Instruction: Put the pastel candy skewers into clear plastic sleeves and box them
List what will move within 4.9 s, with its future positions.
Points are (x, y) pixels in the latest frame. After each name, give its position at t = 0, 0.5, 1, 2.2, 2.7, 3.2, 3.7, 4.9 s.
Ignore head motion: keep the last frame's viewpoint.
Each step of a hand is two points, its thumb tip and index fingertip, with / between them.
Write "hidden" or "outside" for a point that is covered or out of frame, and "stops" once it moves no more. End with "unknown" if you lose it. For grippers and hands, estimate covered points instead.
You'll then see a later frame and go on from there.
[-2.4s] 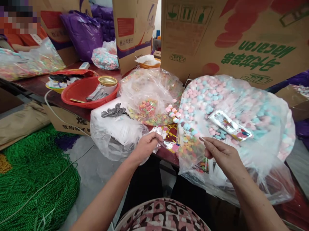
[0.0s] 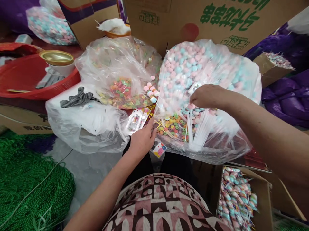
pastel candy skewer: (194, 116) (194, 119) (181, 134) (178, 140) (175, 141) (173, 140) (170, 144) hidden
clear printed plastic sleeve: (157, 146) (164, 155) (166, 150) (173, 160) (171, 160) (169, 161) (174, 163) (158, 141)
left hand: (155, 130)/(153, 118) (163, 130)/(166, 125) (165, 125)/(170, 125) (172, 134)/(173, 123) (170, 131)/(173, 126) (166, 131)/(170, 126) (167, 132)/(173, 130) (150, 125)/(152, 121)

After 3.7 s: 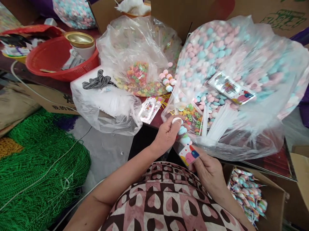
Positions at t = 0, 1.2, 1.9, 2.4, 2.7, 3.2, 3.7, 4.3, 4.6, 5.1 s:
pastel candy skewer: (182, 132) hidden (205, 109) (205, 105) (204, 106) (195, 112) (196, 123) (197, 136) (192, 137) (192, 133)
clear printed plastic sleeve: (185, 150) (171, 127) (179, 128) (179, 126) (179, 125) (173, 123) (168, 121) (168, 124) stops
left hand: (181, 119)/(187, 118) (165, 110)/(166, 107) (175, 123)/(171, 126) (165, 116)/(163, 125) (165, 117)/(163, 126) (160, 115)/(157, 124) (155, 112)/(152, 121) (159, 114)/(154, 122) stops

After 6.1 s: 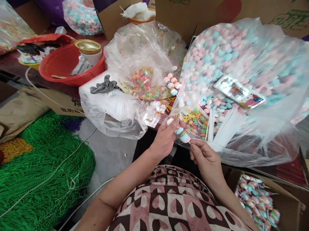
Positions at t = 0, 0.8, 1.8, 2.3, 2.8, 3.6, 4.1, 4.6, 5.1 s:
clear printed plastic sleeve: (163, 116) (166, 109) (168, 108) (161, 116) (162, 117) (163, 119) (164, 121) stops
left hand: (180, 118)/(179, 126) (170, 110)/(174, 116) (174, 117)/(175, 108) (168, 114)/(173, 118) unknown
right hand: (191, 145)/(188, 142) (192, 142)/(190, 141) (190, 142)/(186, 138) (191, 144)/(187, 140) (188, 147)/(183, 149) (192, 145)/(190, 141) (193, 146)/(189, 147) (192, 144)/(190, 144) (189, 146)/(185, 152)

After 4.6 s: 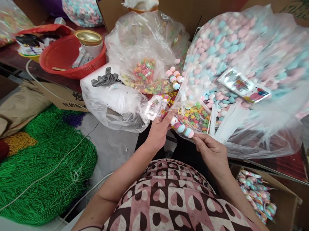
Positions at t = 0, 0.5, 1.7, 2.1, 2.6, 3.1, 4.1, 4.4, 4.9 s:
pastel candy skewer: (182, 128) (180, 127) (180, 128) (198, 107) (186, 107) (211, 108) (213, 103) (209, 120) (197, 126)
clear printed plastic sleeve: (167, 116) (166, 113) (165, 118) (165, 115) (169, 120) (171, 121) (162, 111) (162, 109) (169, 115)
left hand: (175, 111)/(177, 111) (176, 113)/(180, 112) (162, 105)/(159, 110) (155, 101)/(153, 108) (167, 111)/(167, 117) (168, 115)/(166, 125) (149, 102)/(152, 110) (150, 101)/(153, 109) (153, 101)/(156, 110)
right hand: (194, 137)/(191, 137) (191, 138)/(186, 145) (190, 142)/(185, 143) (195, 130)/(193, 126) (175, 127)/(176, 128) (184, 122)/(190, 131) (197, 125)/(194, 125) (212, 141)/(210, 148) (215, 143)/(209, 140)

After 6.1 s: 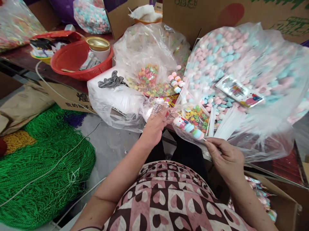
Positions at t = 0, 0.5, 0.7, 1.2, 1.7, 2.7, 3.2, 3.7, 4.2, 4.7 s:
pastel candy skewer: (189, 128) (182, 129) (182, 128) (179, 127) (180, 130) (181, 128) (175, 131) (178, 131) (177, 123) (181, 125)
clear printed plastic sleeve: (169, 116) (166, 115) (167, 113) (162, 111) (167, 114) (166, 111) (165, 115) (165, 118) (171, 111) (185, 108)
left hand: (167, 106)/(169, 106) (175, 113)/(179, 115) (178, 114)/(180, 118) (167, 109)/(175, 110) (175, 114)/(180, 117) (177, 114)/(179, 114) (177, 117)/(177, 110) (178, 115)/(180, 125) (184, 116)/(182, 117) (188, 126)/(186, 127)
right hand: (206, 142)/(203, 141) (198, 143)/(195, 141) (195, 144)/(192, 142) (193, 142)/(192, 138) (193, 142)/(188, 147) (190, 141)/(186, 140) (186, 142)/(180, 144) (188, 140)/(184, 142) (184, 138)/(180, 141) (193, 128)/(189, 125)

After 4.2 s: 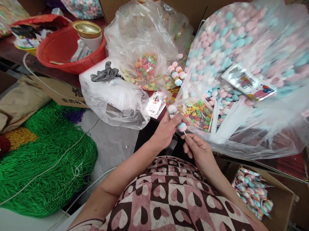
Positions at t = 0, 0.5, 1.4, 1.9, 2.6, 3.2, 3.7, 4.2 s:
pastel candy skewer: (178, 120) (182, 122) (182, 124) (187, 127) (185, 127) (180, 123) (172, 114) (175, 116)
clear printed plastic sleeve: (171, 107) (186, 103) (186, 105) (195, 109) (198, 112) (185, 106) (169, 90) (155, 92)
left hand: (185, 113)/(183, 113) (189, 124)/(187, 124) (189, 127)/(187, 126) (192, 132)/(190, 131) (189, 128)/(190, 124) (185, 124)/(182, 121) (179, 116)/(174, 109) (166, 97)/(170, 94)
right hand: (185, 136)/(180, 138) (195, 125)/(190, 122) (190, 121)/(187, 122) (202, 105)/(197, 102) (194, 109)/(188, 108) (188, 126)/(187, 124) (182, 132)/(181, 123) (185, 134)/(182, 130)

